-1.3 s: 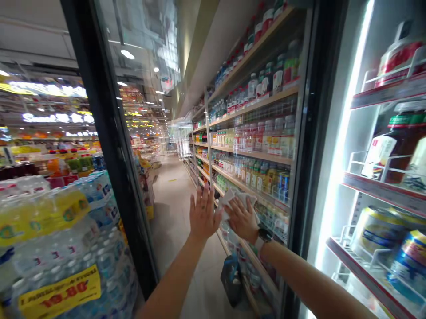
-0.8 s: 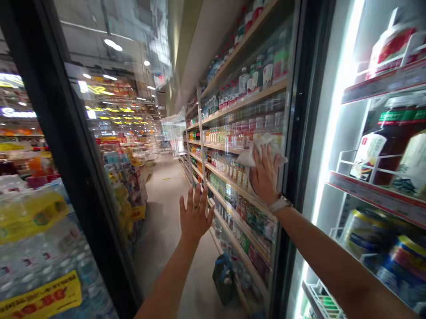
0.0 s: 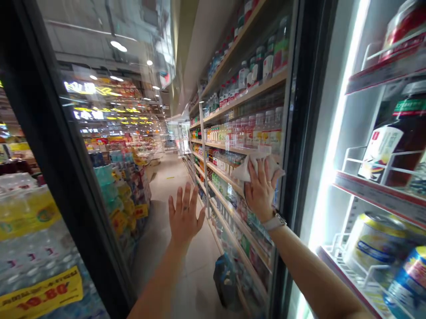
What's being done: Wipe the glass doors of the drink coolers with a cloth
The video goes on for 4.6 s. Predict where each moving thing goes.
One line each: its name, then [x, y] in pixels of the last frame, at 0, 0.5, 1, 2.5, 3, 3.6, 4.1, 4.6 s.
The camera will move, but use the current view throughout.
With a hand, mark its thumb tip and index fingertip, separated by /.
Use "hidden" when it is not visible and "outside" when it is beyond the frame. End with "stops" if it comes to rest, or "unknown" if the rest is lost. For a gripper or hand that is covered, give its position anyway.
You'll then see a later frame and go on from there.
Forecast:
white cleaning cloth: [257, 168] [254, 207] [268, 214] [161, 239] [115, 220] [131, 240] [145, 207] [148, 250]
black-framed glass cooler door: [193, 177] [192, 180] [190, 180] [181, 184] [170, 191] [176, 197] [189, 184] [199, 186]
left hand: [203, 205]/[196, 189] [234, 208]/[236, 192] [234, 211]/[233, 194] [126, 219]/[105, 202] [112, 237]/[77, 218] [118, 227]/[118, 210] [155, 198]/[143, 178] [154, 238]/[137, 231]
right hand: [248, 182]/[249, 163] [250, 215]/[242, 200] [258, 228]/[265, 213] [160, 252]/[148, 246] [124, 237]/[115, 222] [165, 209]/[154, 192] [165, 208]/[154, 191] [165, 205]/[157, 187]

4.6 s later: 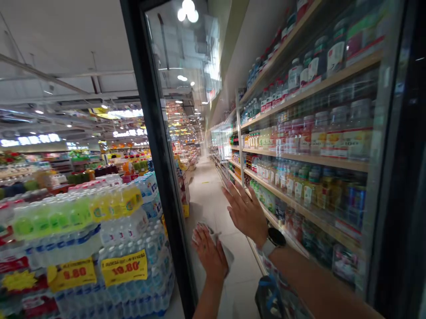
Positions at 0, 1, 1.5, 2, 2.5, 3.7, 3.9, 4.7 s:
white cleaning cloth: [212, 247] [200, 203] [215, 241] [207, 189] [225, 246] [252, 212] [249, 252] [243, 185]
black-framed glass cooler door: [263, 191] [268, 193] [268, 191] [264, 188] [259, 196] [258, 187] [258, 187] [252, 184]
left hand: [214, 237]/[203, 227] [207, 194]/[195, 180] [218, 236]/[209, 225] [215, 181]/[200, 167] [226, 236]/[219, 223] [258, 206]/[266, 189] [257, 253]/[269, 245] [252, 184]/[251, 165]
right hand: [228, 206]/[223, 188] [228, 207]/[222, 189] [228, 206]/[223, 188] [229, 206]/[223, 188] [228, 205]/[222, 187] [271, 192]/[272, 173] [272, 192]/[273, 173] [266, 203]/[263, 180]

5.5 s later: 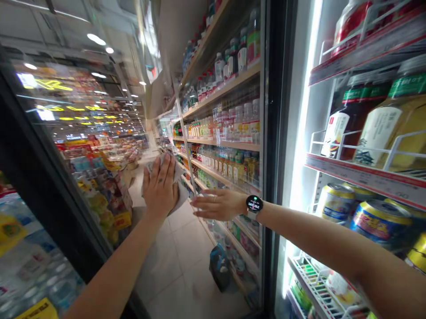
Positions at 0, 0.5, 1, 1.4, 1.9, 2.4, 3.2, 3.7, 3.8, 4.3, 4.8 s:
white cleaning cloth: [166, 184] [202, 211] [194, 169] [196, 210] [217, 172] [210, 197] [223, 185] [250, 163] [250, 165] [240, 210] [220, 245]
black-framed glass cooler door: [173, 177] [179, 176] [177, 175] [177, 175] [177, 172] [175, 173] [172, 174] [175, 172] [178, 171] [181, 176] [158, 187]
left hand: [177, 180]/[173, 160] [211, 210]/[221, 196] [199, 161]/[199, 139] [202, 209]/[211, 195] [221, 167]/[226, 148] [213, 189]/[223, 173] [226, 173]/[234, 155] [256, 164]/[268, 149] [257, 167]/[268, 152] [251, 218]/[260, 205] [226, 238]/[238, 222]
right hand: [207, 214]/[194, 213] [217, 183]/[206, 169] [218, 182]/[206, 169] [239, 166]/[235, 149] [237, 168]/[234, 149] unknown

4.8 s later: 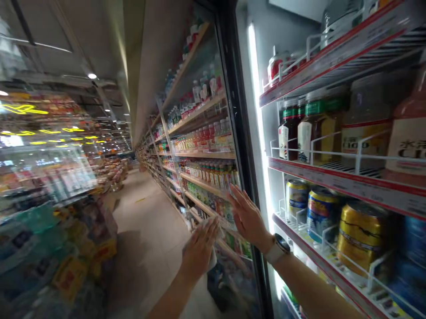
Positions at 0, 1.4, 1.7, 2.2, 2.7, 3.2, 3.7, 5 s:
white cleaning cloth: [205, 248] [74, 247] [83, 223] [165, 255] [120, 178] [151, 225] [176, 186] [205, 244]
black-framed glass cooler door: [143, 199] [166, 200] [166, 198] [168, 189] [163, 187] [159, 191] [163, 187] [161, 185]
left hand: [210, 241]/[220, 224] [89, 241]/[69, 227] [106, 218]/[93, 199] [175, 254]/[181, 236] [131, 172]/[119, 151] [162, 222]/[160, 206] [183, 181]/[184, 164] [211, 237]/[220, 225]
right hand: [235, 212]/[226, 193] [136, 213]/[121, 195] [168, 193]/[154, 178] [169, 192]/[154, 178] [169, 191]/[155, 177] [195, 196]/[190, 180] [197, 198]/[193, 183] [222, 180]/[224, 164]

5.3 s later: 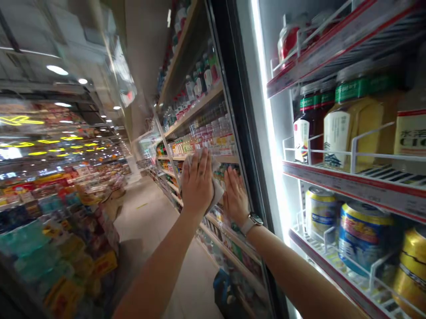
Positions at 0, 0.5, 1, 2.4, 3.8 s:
white cleaning cloth: [202, 182] [203, 254] [81, 200] [99, 314] [216, 266]
black-framed glass cooler door: [150, 199] [147, 203] [139, 210] [165, 203] [116, 203]
left hand: [206, 174]/[208, 153] [215, 253]/[224, 235] [97, 193]/[80, 164] [110, 303]/[87, 298] [172, 262]/[161, 233]
right hand: [225, 191]/[227, 172] [226, 191]/[228, 172] [223, 196]/[223, 176] [142, 235]/[130, 215] [205, 278]/[215, 253]

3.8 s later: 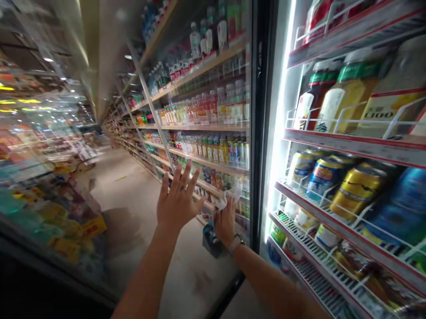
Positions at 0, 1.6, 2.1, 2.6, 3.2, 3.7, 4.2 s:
white cleaning cloth: [227, 202] hidden [218, 166] [209, 203] [200, 241] [180, 215] [184, 223]
black-framed glass cooler door: [156, 146] [170, 141] [164, 140] [160, 144] [158, 149] [147, 147] [141, 149]
left hand: [203, 193]/[199, 170] [196, 221]/[188, 213] [197, 224]/[191, 215] [171, 225]/[157, 215] [166, 225]/[156, 215] [149, 231]/[128, 215] [157, 230]/[136, 215]

